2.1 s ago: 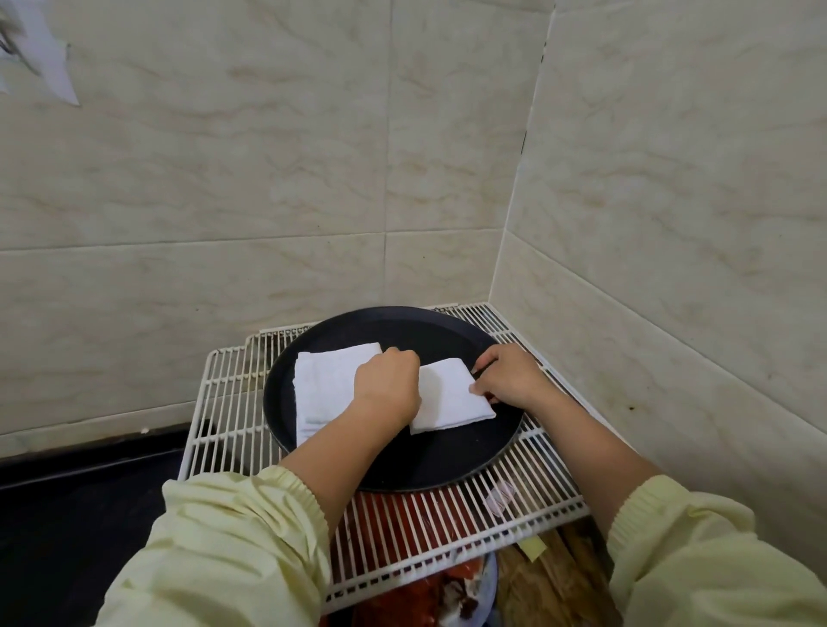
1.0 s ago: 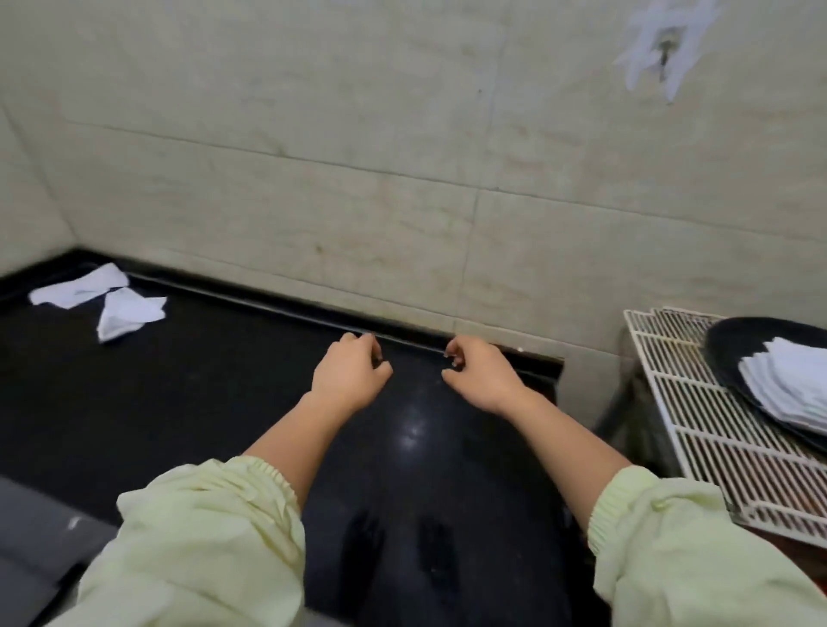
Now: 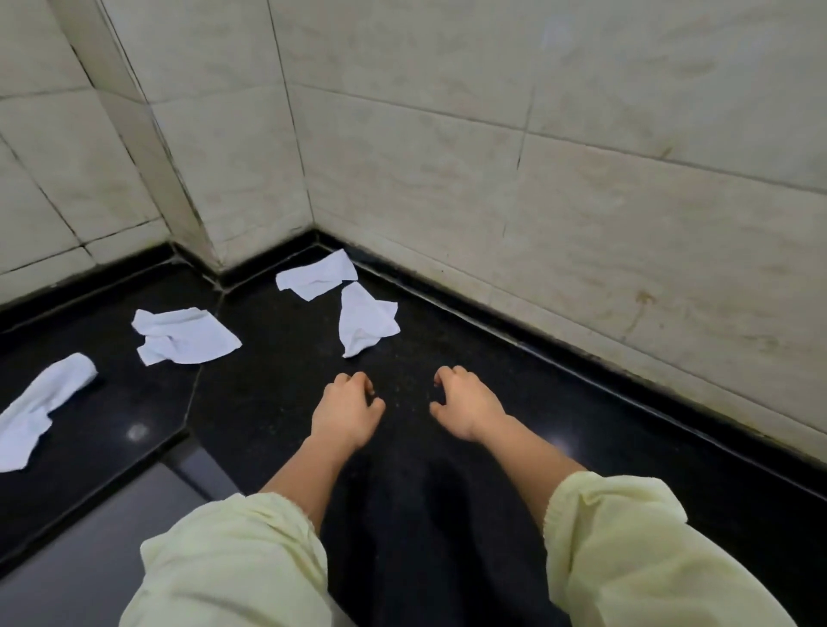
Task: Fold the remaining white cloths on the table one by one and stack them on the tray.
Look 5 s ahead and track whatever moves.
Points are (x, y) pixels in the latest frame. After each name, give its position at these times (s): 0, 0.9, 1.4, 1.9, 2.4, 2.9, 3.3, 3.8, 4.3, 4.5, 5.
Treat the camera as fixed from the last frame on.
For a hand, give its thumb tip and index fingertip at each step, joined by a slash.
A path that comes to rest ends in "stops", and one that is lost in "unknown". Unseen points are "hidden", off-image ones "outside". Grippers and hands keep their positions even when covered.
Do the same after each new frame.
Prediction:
white cloth: (366, 319) (364, 319) (369, 330) (414, 407) (462, 382) (433, 474) (439, 467) (441, 469) (442, 470) (442, 469) (437, 462)
left hand: (378, 395)/(370, 390) (353, 346)/(344, 348) (343, 326)/(341, 323) (371, 344)/(374, 356) (396, 352)/(386, 355) (376, 451)/(367, 450) (395, 418)/(396, 420) (399, 418)/(393, 420) (397, 419)/(392, 421) (399, 416)/(391, 409) (396, 457)/(384, 445)
right hand: (430, 401)/(437, 380) (373, 333)/(377, 326) (389, 312)/(388, 326) (451, 357)/(459, 363) (511, 388)/(513, 390) (476, 503)/(474, 495) (495, 464)/(500, 470) (500, 456)/(505, 460) (502, 460)/(503, 461) (508, 464)/(513, 462) (474, 500)/(477, 501)

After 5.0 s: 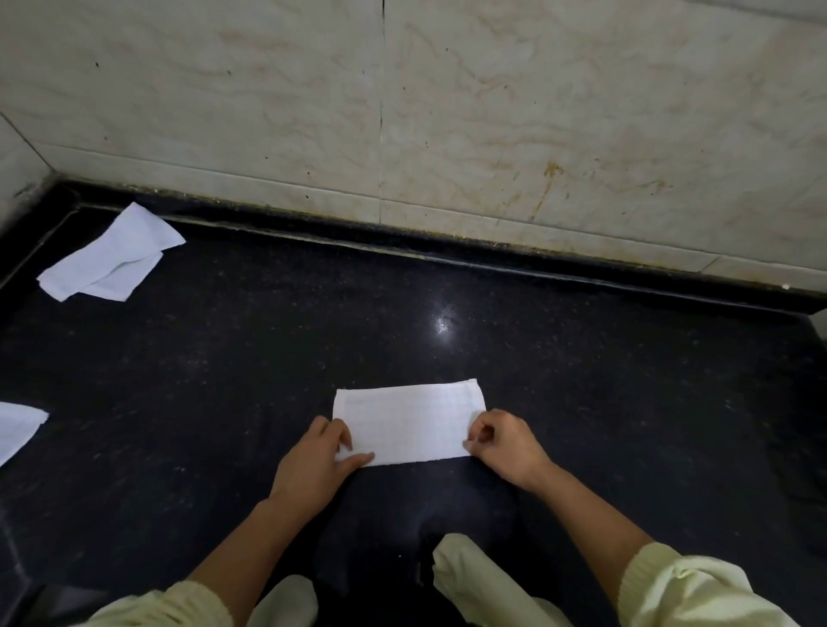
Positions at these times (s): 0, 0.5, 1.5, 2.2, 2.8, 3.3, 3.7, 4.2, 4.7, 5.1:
white cloth: (408, 423) (408, 425) (378, 426) (364, 417) (369, 426) (368, 428) (372, 434) (427, 428) (676, 507) outside
left hand: (371, 449)/(350, 442) (354, 461)/(343, 437) (345, 443)/(336, 422) (325, 429)/(331, 414) (344, 442)/(331, 419) (345, 432)/(333, 439) (349, 436)/(350, 428) (403, 429)/(410, 405) (628, 484)/(630, 452) outside
right hand: (467, 444)/(473, 446) (475, 432)/(493, 413) (412, 410)/(414, 407) (346, 431)/(346, 433) (418, 426)/(416, 431) (396, 428)/(404, 428) (399, 431)/(399, 425) (457, 431)/(457, 419) (696, 510)/(685, 479) outside

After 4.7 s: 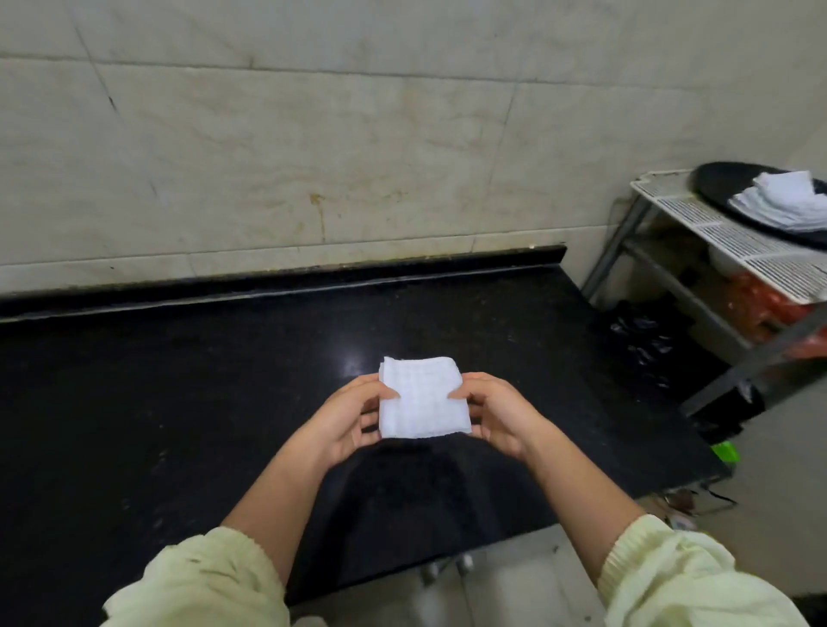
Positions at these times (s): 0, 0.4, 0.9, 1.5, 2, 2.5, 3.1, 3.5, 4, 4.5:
white cloth: (423, 398) (637, 368) (813, 245) outside outside outside outside outside hidden hidden
left hand: (397, 398)/(401, 377) (598, 366)/(591, 343) (765, 245)/(764, 230) outside outside outside/(820, 170) outside (791, 179)/(781, 173) (582, 282)/(565, 276) (312, 406)/(292, 400)
right hand: (451, 400)/(444, 383) (652, 370)/(645, 350) (818, 256)/(801, 237) outside outside outside outside outside/(825, 169) (614, 284)/(605, 274) (365, 382)/(354, 361)

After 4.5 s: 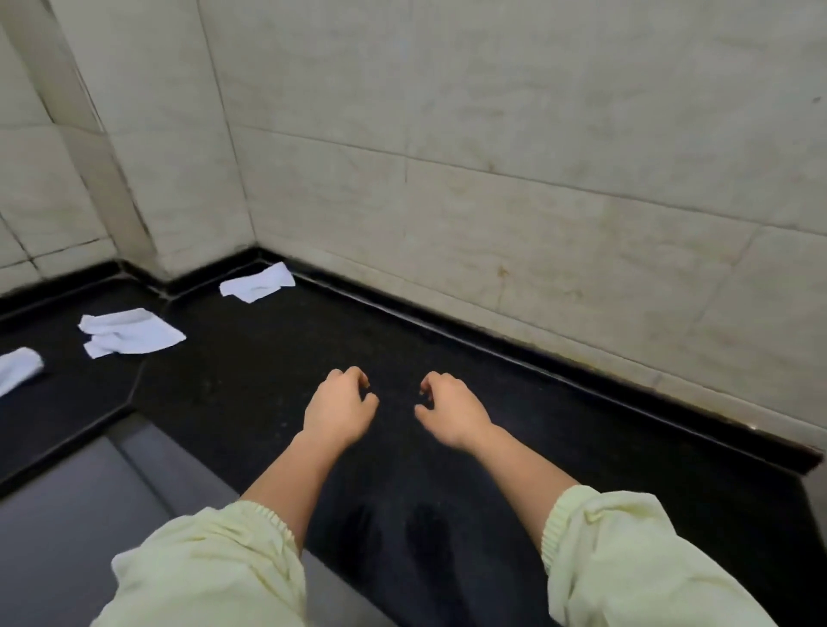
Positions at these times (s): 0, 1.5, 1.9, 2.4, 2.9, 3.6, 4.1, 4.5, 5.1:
white cloth: (258, 283) (253, 279) (256, 283) (246, 271) (262, 302) (275, 366) (286, 378) (292, 379) (289, 372)
left hand: (369, 391)/(364, 381) (223, 289)/(228, 280) (222, 284)/(227, 286) (215, 253)/(219, 256) (225, 251)/(236, 256) (231, 352)/(238, 356) (250, 343)/(253, 346) (259, 341)/(263, 343) (263, 356)/(263, 350)
right hand: (415, 402)/(422, 386) (253, 281)/(264, 272) (258, 279)/(261, 279) (258, 261)/(263, 269) (280, 274)/(289, 279) (301, 368)/(305, 374) (325, 367)/(330, 382) (334, 361)/(334, 372) (325, 365)/(327, 371)

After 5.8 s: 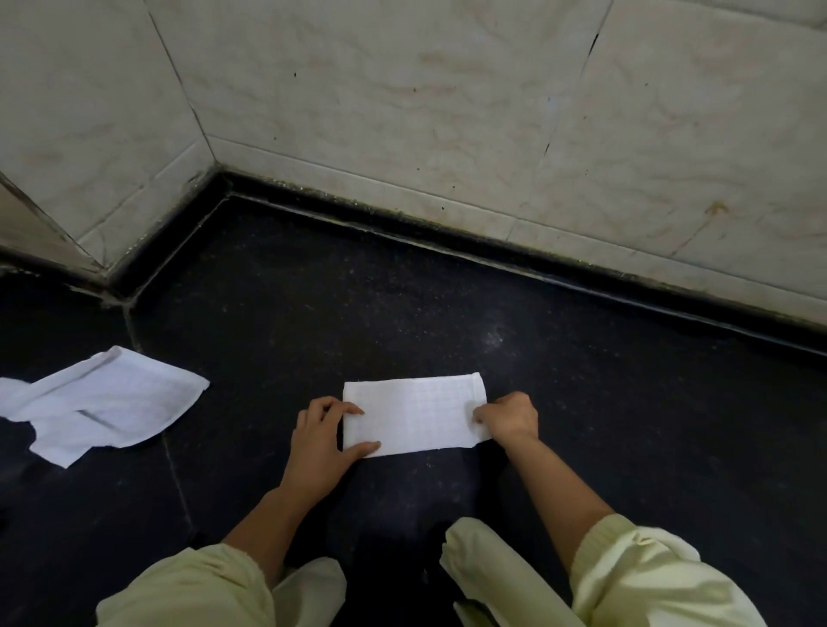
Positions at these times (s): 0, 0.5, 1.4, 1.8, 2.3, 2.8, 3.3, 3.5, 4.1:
white cloth: (415, 415) (411, 414) (371, 411) (373, 417) (379, 418) (419, 417) (650, 511) outside outside
left hand: (376, 443)/(361, 410) (360, 432)/(354, 403) (333, 405)/(348, 397) (353, 422)/(339, 392) (362, 422)/(354, 424) (394, 423)/(409, 401) (596, 482)/(596, 448) (765, 564)/(751, 520) outside
right hand: (483, 417)/(490, 420) (473, 399)/(477, 398) (352, 422)/(355, 424) (414, 408)/(414, 407) (402, 417)/(410, 416) (441, 425)/(431, 404) (662, 507)/(655, 478) outside outside

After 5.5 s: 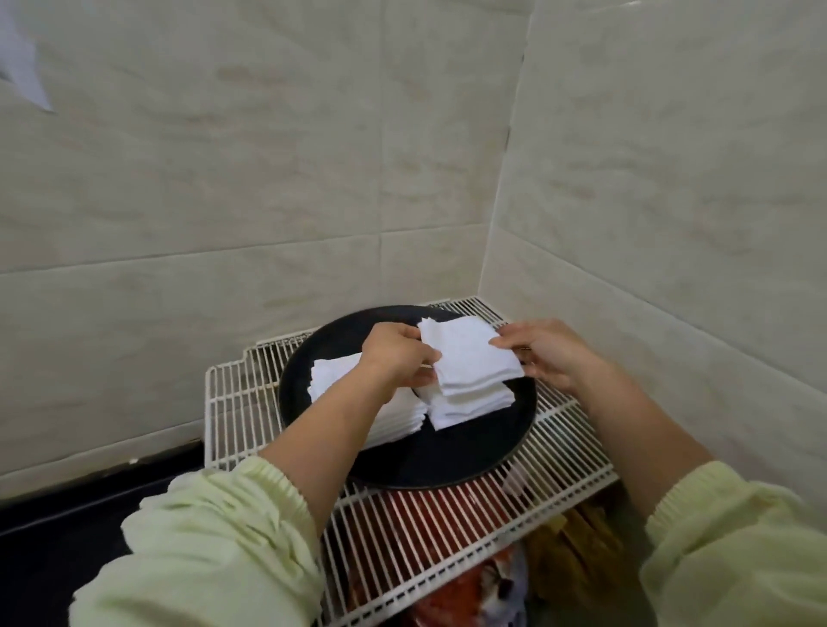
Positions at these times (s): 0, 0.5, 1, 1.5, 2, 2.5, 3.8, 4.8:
white cloth: (469, 353) (471, 369) (469, 375) (449, 395) hidden hidden hidden hidden
left hand: (438, 360)/(436, 349) (435, 377)/(428, 372) (414, 356)/(395, 330) (62, 495)/(72, 463) unknown
right hand: (490, 345)/(489, 333) (487, 368)/(490, 358) (471, 345)/(471, 338) (153, 462)/(152, 442) outside unknown

